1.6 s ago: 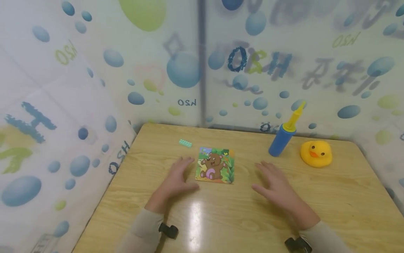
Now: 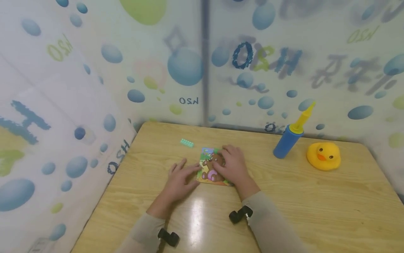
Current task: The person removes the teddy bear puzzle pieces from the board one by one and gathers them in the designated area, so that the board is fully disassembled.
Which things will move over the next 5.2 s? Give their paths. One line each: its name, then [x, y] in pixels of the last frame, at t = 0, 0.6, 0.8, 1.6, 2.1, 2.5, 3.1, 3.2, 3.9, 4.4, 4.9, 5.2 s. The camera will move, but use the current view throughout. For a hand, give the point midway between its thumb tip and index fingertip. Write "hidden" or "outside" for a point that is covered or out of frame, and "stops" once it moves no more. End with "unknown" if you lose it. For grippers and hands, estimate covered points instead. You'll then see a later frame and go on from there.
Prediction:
right hand: [213, 158] [207, 156] [206, 156] [206, 157] [204, 157] [204, 157] [204, 157] [204, 159] [203, 157] stops

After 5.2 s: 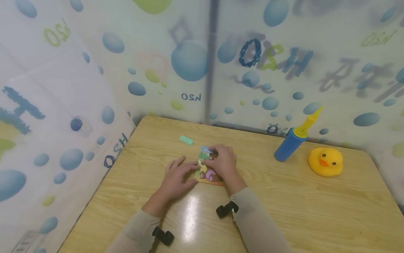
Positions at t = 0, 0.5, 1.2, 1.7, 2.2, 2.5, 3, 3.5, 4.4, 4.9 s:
blue sky and foliage puzzle piece: [206, 153] [205, 154] [205, 154] [204, 157] [205, 159] [212, 161] [232, 163] [249, 164] stops
right hand: [201, 155] [205, 157] [203, 156] [203, 160] [203, 159] [210, 160] [233, 162] [249, 165] [251, 163] [249, 161]

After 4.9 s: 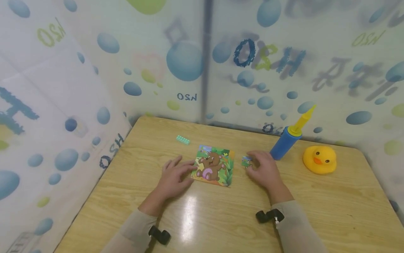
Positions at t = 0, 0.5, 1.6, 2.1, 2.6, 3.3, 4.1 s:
right hand: [245, 160] [230, 156] [215, 156] stops

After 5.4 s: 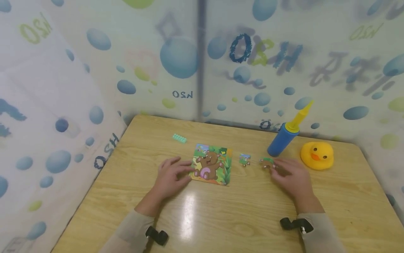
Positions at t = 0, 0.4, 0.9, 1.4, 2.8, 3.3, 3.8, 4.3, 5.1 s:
right hand: [268, 166] [269, 168] [269, 168] [269, 168] [234, 156] [221, 155] stops

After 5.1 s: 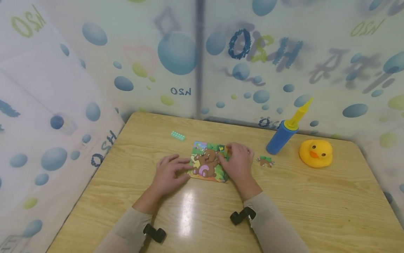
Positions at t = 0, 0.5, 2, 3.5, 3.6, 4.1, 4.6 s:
green leafy puzzle piece: [222, 150] [221, 151] [241, 158] [285, 166] stops
right hand: [219, 151] [219, 150] [241, 157] [288, 168] [286, 169] stops

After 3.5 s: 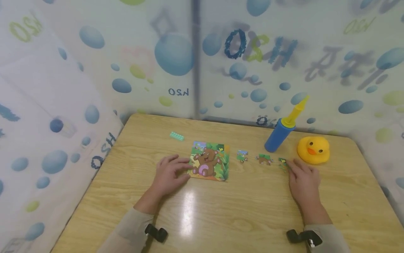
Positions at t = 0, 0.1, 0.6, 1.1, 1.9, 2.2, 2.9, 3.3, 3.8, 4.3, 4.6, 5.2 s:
right hand: [286, 165] [285, 166] [281, 167] [282, 166] [243, 164] [225, 164] [197, 157] [197, 159] [195, 160] stops

